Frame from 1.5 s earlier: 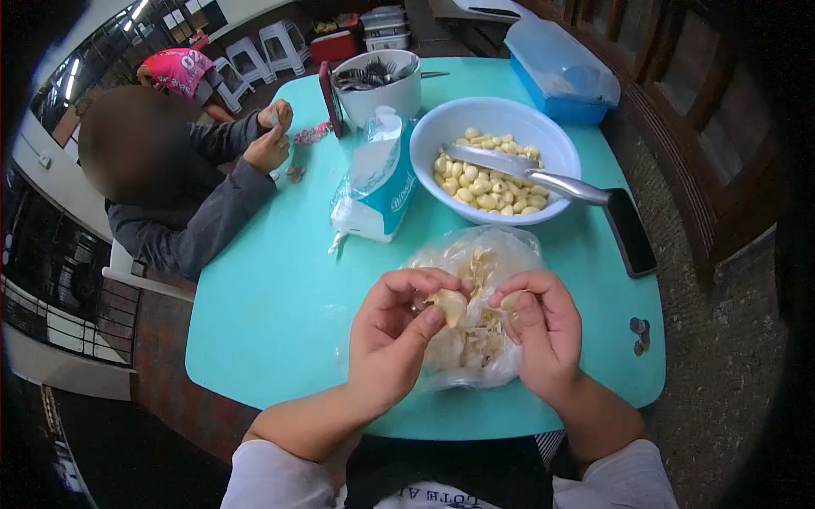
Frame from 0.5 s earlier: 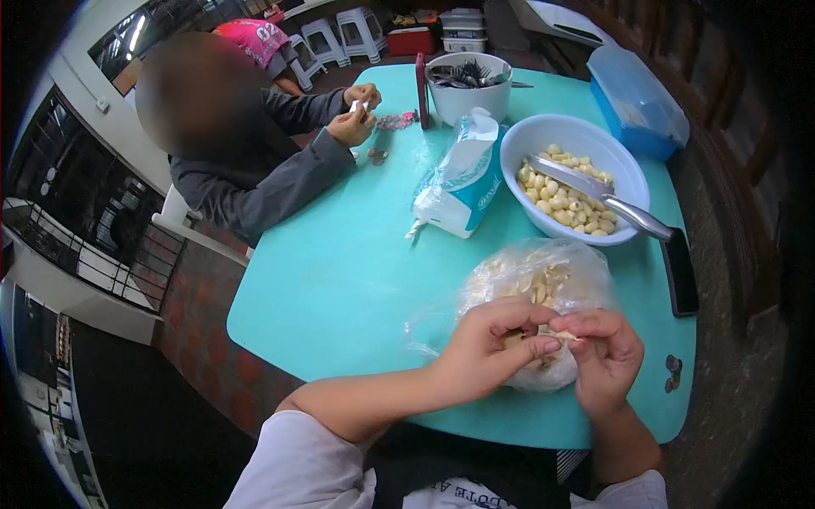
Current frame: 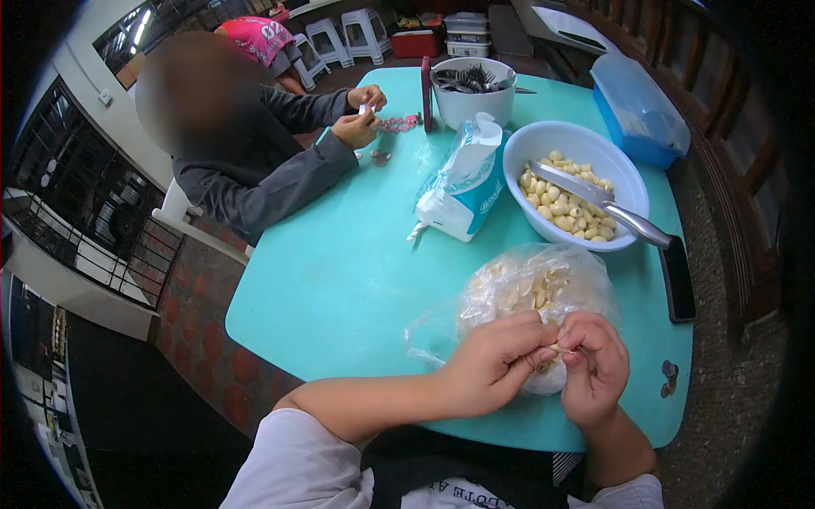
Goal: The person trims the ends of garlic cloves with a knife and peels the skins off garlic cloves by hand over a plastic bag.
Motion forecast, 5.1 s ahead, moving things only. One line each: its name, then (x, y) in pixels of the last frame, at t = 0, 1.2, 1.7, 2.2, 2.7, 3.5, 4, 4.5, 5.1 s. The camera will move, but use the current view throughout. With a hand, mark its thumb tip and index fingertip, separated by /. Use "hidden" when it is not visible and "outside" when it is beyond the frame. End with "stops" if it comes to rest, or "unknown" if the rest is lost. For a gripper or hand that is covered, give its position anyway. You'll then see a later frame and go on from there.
large kitchen knife: (599, 200) (599, 200) (599, 200) (599, 200) (597, 199) (587, 267) (500, 324) (498, 339) (491, 346)
garlic clove: (558, 349) (541, 371) (542, 369) (555, 369) (553, 339) (541, 311) (541, 312) (541, 312) (540, 319)
garlic clove: hidden (519, 374) (514, 384) (512, 388) (509, 377) (504, 359) hidden hidden hidden
left hand: (548, 354)/(554, 345) (548, 345)/(552, 368) (554, 349)/(570, 361) (549, 348)/(569, 350) (546, 336)/(565, 323) (528, 309)/(538, 299) (534, 315)/(541, 296) (537, 326)/(534, 309) (543, 344)/(522, 315)
right hand: (564, 346)/(566, 341) (538, 383)/(548, 371) (605, 378)/(601, 339) (518, 412)/(552, 328) (620, 228)/(619, 197) (602, 320)/(602, 272) (543, 379)/(565, 298) (537, 392)/(568, 300) (528, 387)/(560, 305)

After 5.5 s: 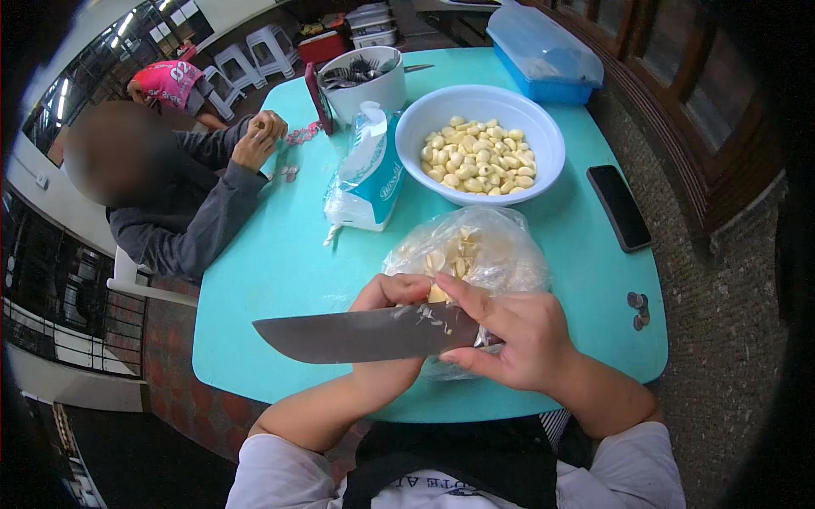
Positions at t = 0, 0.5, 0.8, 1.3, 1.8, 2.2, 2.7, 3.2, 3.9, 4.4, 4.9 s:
large kitchen knife: (401, 332) (458, 279) (434, 240) (401, 322) (405, 323) (455, 235) (469, 235) (424, 291) (433, 261) (435, 246) (419, 315)
garlic clove: (439, 293) (446, 294) (454, 272) (443, 270) (443, 285) (444, 286) (449, 278) (443, 270) (449, 297) (443, 274) (446, 272)
garlic clove: hidden (402, 305) (412, 295) (411, 292) (409, 289) (409, 287) (412, 280) (413, 286) (415, 293) (414, 291) hidden
left hand: (445, 315)/(415, 301) (447, 313)/(433, 284) (441, 293)/(442, 271) (427, 282)/(436, 263) (434, 292)/(431, 270) (439, 306)/(437, 270) (445, 297)/(443, 267) (433, 290)/(431, 267) (446, 311)/(439, 281) (436, 286)/(442, 256) (436, 279)/(452, 252)
right hand: (452, 356)/(449, 276) (492, 315)/(456, 274) (488, 310)/(474, 247) (457, 359)/(453, 286) (476, 368)/(460, 282) (522, 288)/(478, 322) (521, 265)/(504, 308) (486, 333)/(468, 264) (492, 313)/(483, 256) (490, 304)/(492, 266) (476, 346)/(473, 261)

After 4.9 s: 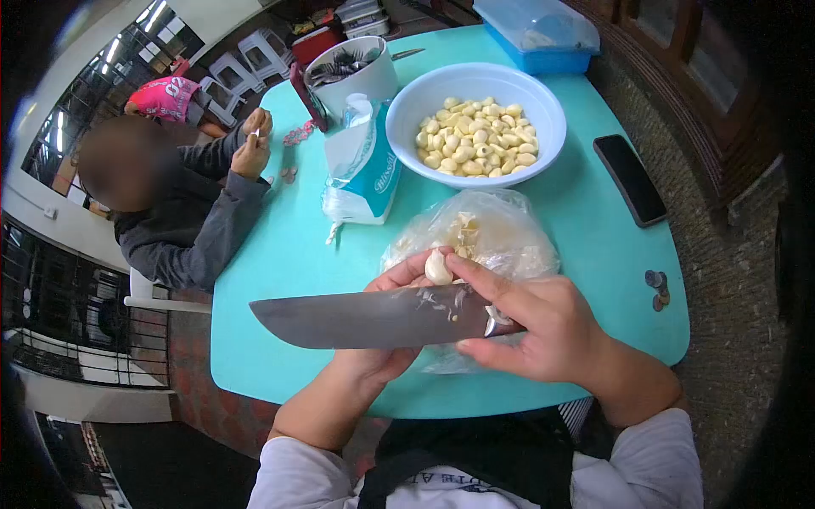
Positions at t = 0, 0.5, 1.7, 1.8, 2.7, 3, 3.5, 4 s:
large kitchen knife: (407, 317) (406, 312) (423, 248) (411, 278) (418, 256) (409, 266) (401, 304) (499, 237)
garlic clove: (438, 267) (436, 266) (440, 277) (440, 277) (443, 284) (442, 279) (441, 272) (435, 265)
left hand: (426, 276)/(445, 244) (417, 269)/(443, 246) (438, 290)/(431, 266) (434, 291)/(427, 267) (441, 301)/(432, 279) (443, 286)/(438, 265) (429, 283)/(432, 259) (429, 277)/(433, 244)
right hand: (474, 346)/(461, 255) (474, 341)/(453, 263) (490, 304)/(482, 253) (482, 323)/(474, 261) (495, 307)/(455, 268) (481, 309)/(460, 244) (479, 343)/(456, 267) (513, 272)/(501, 232)

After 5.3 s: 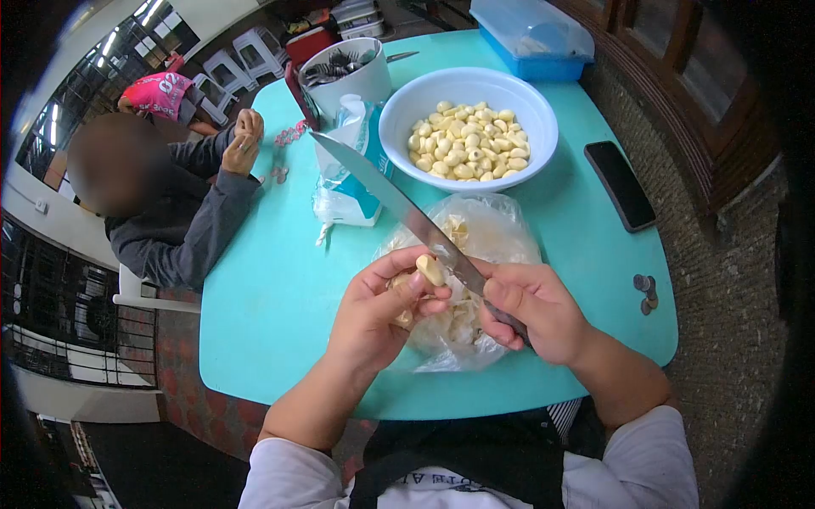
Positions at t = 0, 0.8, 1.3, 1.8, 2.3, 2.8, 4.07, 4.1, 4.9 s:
large kitchen knife: (427, 232) (459, 243) (391, 298) (404, 271) (428, 221) (466, 197) (395, 304) (395, 303) (395, 295)
left hand: (418, 278)/(426, 252) (412, 276)/(410, 246) (418, 280)/(411, 249) (419, 287)/(411, 251) (413, 278)/(428, 252) (416, 283)/(428, 243) (392, 270)/(406, 256) (391, 270)/(405, 256) (413, 303)/(404, 259)
right hand: (488, 285)/(450, 263) (509, 255)/(481, 261) (468, 317)/(453, 255) (464, 321)/(442, 262) (491, 284)/(461, 269) (507, 256)/(478, 244) (459, 346)/(446, 260) stops

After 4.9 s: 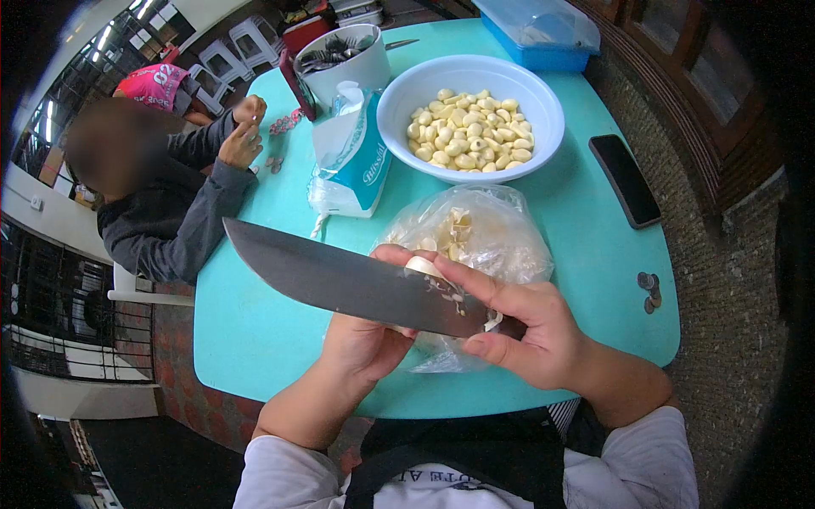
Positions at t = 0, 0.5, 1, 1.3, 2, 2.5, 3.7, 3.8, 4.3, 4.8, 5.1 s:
large kitchen knife: (395, 296) (404, 264) (407, 254) (402, 292) (394, 297) (417, 237) (409, 289) (402, 315) (403, 304) (399, 296) (405, 288)
left hand: (413, 303)/(404, 256) (402, 272)/(415, 243) (410, 275)/(421, 240) (411, 276)/(417, 240) (416, 288)/(414, 247) (429, 276)/(433, 245) (428, 277)/(427, 241) (429, 275)/(420, 244) (422, 280)/(417, 256) (419, 280)/(415, 259) (418, 285)/(417, 247)
right hand: (466, 346)/(446, 258) (482, 327)/(447, 277) (481, 317)/(450, 268) (475, 337)/(459, 254) (462, 343)/(452, 256) (486, 303)/(456, 267) (480, 335)/(481, 251) (468, 349)/(465, 245) (464, 344)/(453, 251) (468, 336)/(447, 260) (470, 331)/(449, 254)

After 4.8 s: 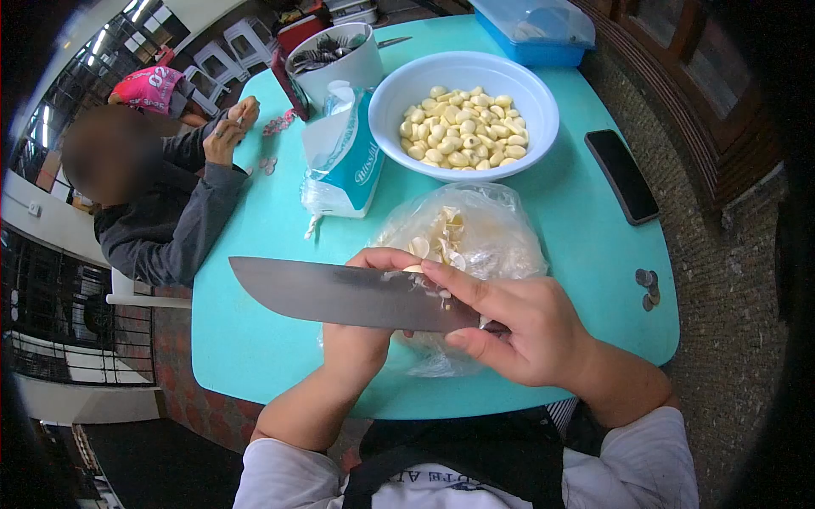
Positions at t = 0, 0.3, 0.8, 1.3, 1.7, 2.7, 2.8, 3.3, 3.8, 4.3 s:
large kitchen knife: (388, 299) (394, 292) (388, 308) (396, 270) (425, 222) (407, 260) (408, 261) (443, 241) (453, 238) (406, 304)
garlic clove: (414, 270) (411, 264) (411, 274) (412, 272) (413, 270) (364, 176) (401, 151) hidden hidden hidden
garlic clove: hidden hidden hidden (383, 289) (381, 285) hidden hidden (386, 162) (413, 234) (429, 269)
left hand: (409, 282)/(406, 261) (408, 287)/(407, 249) (407, 287)/(408, 257) (415, 284)/(417, 255) (407, 291)/(399, 227) (363, 187)/(358, 163) (399, 162)/(395, 139) (396, 134)/(404, 118) (415, 245)/(424, 212) (419, 293)/(437, 266)
right hand: (459, 339)/(437, 262) (461, 334)/(438, 256) (459, 344)/(438, 260) (468, 318)/(443, 251) (498, 284)/(450, 258) (475, 310)/(466, 293) (478, 311)/(479, 291) (489, 285)/(490, 277) (508, 267)/(468, 269) (465, 346)/(456, 255)

